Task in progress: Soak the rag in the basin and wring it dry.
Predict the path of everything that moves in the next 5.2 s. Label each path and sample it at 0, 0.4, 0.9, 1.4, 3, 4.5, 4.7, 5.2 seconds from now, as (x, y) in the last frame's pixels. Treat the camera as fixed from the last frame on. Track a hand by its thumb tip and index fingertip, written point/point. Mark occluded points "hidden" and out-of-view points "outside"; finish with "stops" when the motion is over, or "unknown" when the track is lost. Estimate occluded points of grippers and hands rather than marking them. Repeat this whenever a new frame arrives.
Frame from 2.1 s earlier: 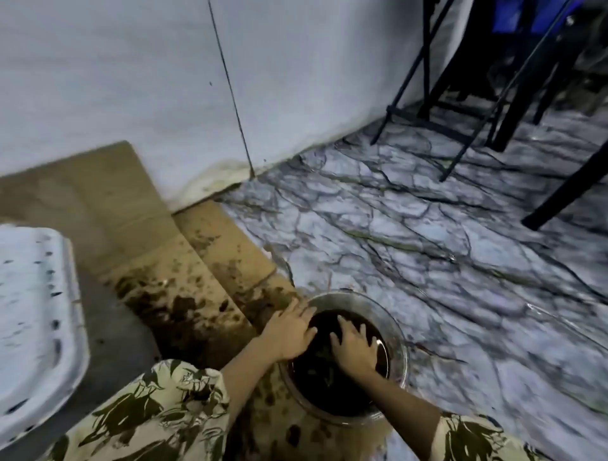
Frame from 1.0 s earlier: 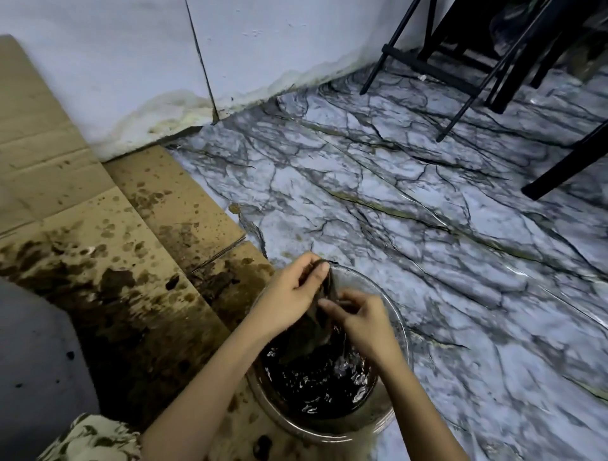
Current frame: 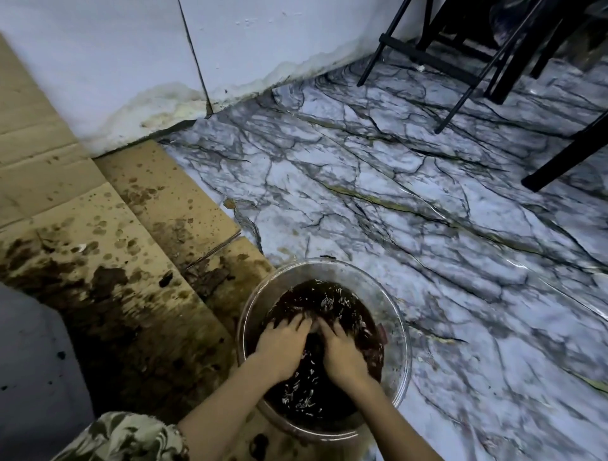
olive-gray rag: (313, 340) (321, 314) (324, 312) (309, 324) (329, 310) (326, 330) (320, 339) (321, 308)
left hand: (296, 346)/(308, 314) (308, 267)/(312, 281) (302, 276)/(310, 265) (314, 348)/(300, 290) (324, 254)/(341, 270) (353, 259)/(331, 290) (353, 282)/(339, 309) (301, 243)/(348, 268)
right hand: (328, 347)/(317, 318) (346, 293)/(340, 302) (355, 276)/(346, 274) (320, 319)/(318, 321) unknown

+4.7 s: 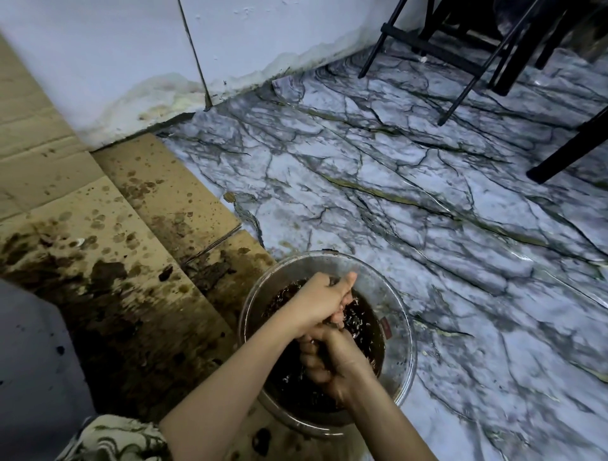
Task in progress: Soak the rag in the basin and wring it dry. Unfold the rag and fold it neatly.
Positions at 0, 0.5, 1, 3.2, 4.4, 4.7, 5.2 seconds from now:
olive-gray rag: (323, 333) (324, 301) (319, 312) (320, 275) hidden hidden hidden
left hand: (357, 274)/(342, 302) (303, 234)/(351, 260) (353, 227)/(320, 277) (341, 273)/(329, 258) unknown

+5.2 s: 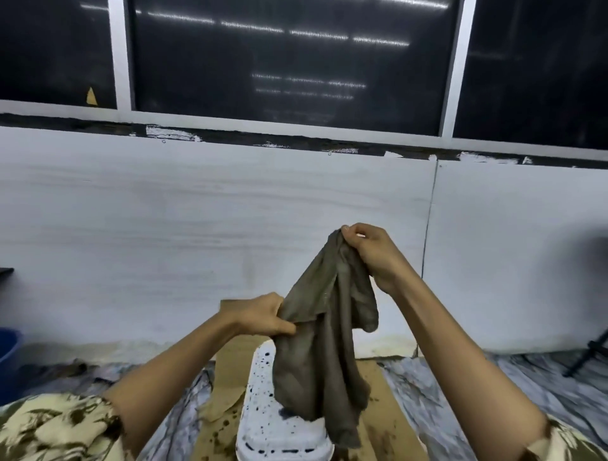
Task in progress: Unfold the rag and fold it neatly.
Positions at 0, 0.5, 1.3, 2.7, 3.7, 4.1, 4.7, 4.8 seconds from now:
olive-gray rag: (323, 333) (350, 332) (325, 348) (331, 352) (310, 361) (319, 327) (314, 309) (323, 319)
left hand: (297, 335)/(298, 332) (329, 365)/(333, 380) (261, 302)/(258, 311) (239, 310)/(244, 306) (304, 291)/(305, 290) (320, 280)/(332, 275) (263, 276)/(276, 268) (269, 280)/(281, 275)
right hand: (341, 228)/(343, 244) (386, 257)/(377, 258) (413, 311)/(417, 337) (431, 336)/(426, 323) (340, 294)/(337, 302) (359, 299)/(344, 279) (355, 295)/(361, 296) (361, 294)/(369, 293)

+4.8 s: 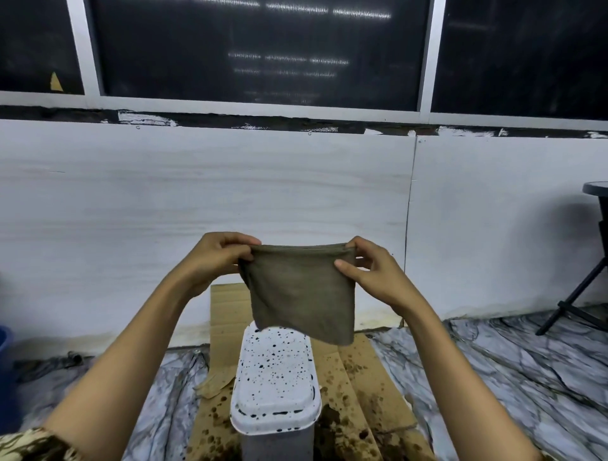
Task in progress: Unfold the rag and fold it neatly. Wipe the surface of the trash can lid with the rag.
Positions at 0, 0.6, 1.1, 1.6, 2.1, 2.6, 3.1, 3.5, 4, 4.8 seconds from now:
olive-gray rag: (301, 290) (302, 304) (304, 287) (287, 345) (277, 352) (301, 341) (287, 345) (271, 330) (291, 325) (312, 347)
left hand: (248, 257)/(260, 251) (273, 262)/(269, 258) (298, 251)/(287, 234) (274, 307)/(264, 294) (248, 338)/(253, 334) (249, 342)/(253, 343) (248, 346)/(248, 345) (245, 342)/(237, 342) (248, 345)/(247, 346) (249, 345)/(248, 344)
right hand: (335, 264)/(343, 263) (327, 270)/(334, 265) (318, 268)/(334, 242) (284, 330)/(299, 314) (261, 360)/(263, 340) (300, 342)/(298, 333) (275, 341)/(277, 329) (252, 331)/(250, 321) (283, 310)/(282, 306) (321, 348)/(306, 344)

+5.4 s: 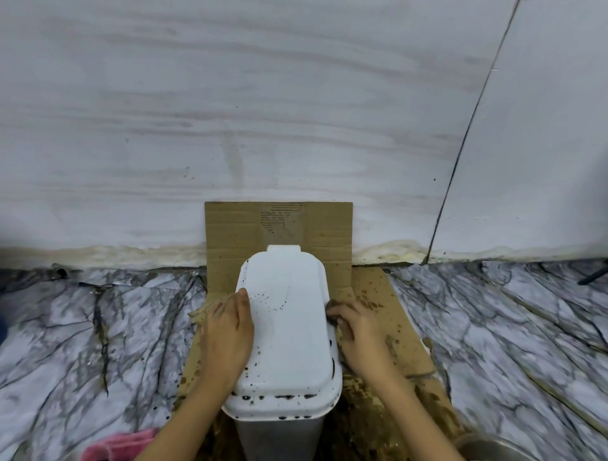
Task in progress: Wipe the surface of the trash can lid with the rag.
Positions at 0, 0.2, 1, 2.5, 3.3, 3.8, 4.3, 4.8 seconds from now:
olive-gray rag: (333, 315) (344, 363) (325, 348) (286, 316) (291, 359) (318, 299) (359, 387) (343, 405)
left hand: (242, 295)/(250, 296) (240, 295)/(253, 319) (237, 292)/(247, 327) (222, 295)/(216, 282) (222, 298)/(222, 287) (226, 295)/(225, 284) (225, 291)/(234, 292) (222, 293)/(232, 293)
right hand: (341, 325)/(323, 317) (353, 372)/(334, 368) (321, 340)/(315, 312) (270, 317)/(258, 297) (280, 376)/(262, 339) (308, 277)/(310, 262) (349, 353)/(340, 346) (342, 423)/(325, 414)

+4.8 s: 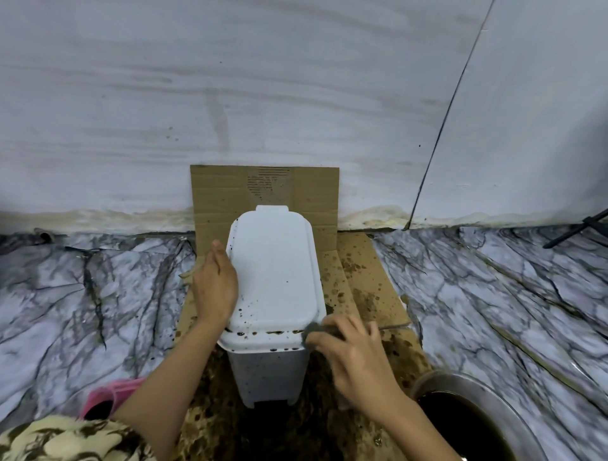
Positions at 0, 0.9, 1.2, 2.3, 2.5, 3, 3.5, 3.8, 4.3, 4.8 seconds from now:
olive-gray rag: (325, 337) (330, 316) (319, 243) (268, 302) (285, 278) (269, 275) (258, 223) (248, 258) (259, 240) (245, 276)
left hand: (213, 245)/(222, 247) (217, 246)/(218, 242) (216, 242)/(220, 240) (208, 245)/(219, 249) (204, 245)/(217, 250) (220, 237)/(216, 232) (265, 214)/(251, 205) (264, 254)/(258, 233) (264, 222)/(256, 212) (244, 263)/(260, 260)
right hand: (323, 353)/(309, 345) (325, 294)/(316, 290) (312, 229)/(308, 231) (257, 311)/(254, 276) (277, 272)/(277, 250) (281, 219)/(290, 202) (282, 223)/(281, 226) (287, 226)/(290, 224) (282, 232)/(279, 220) (290, 231)/(286, 218)

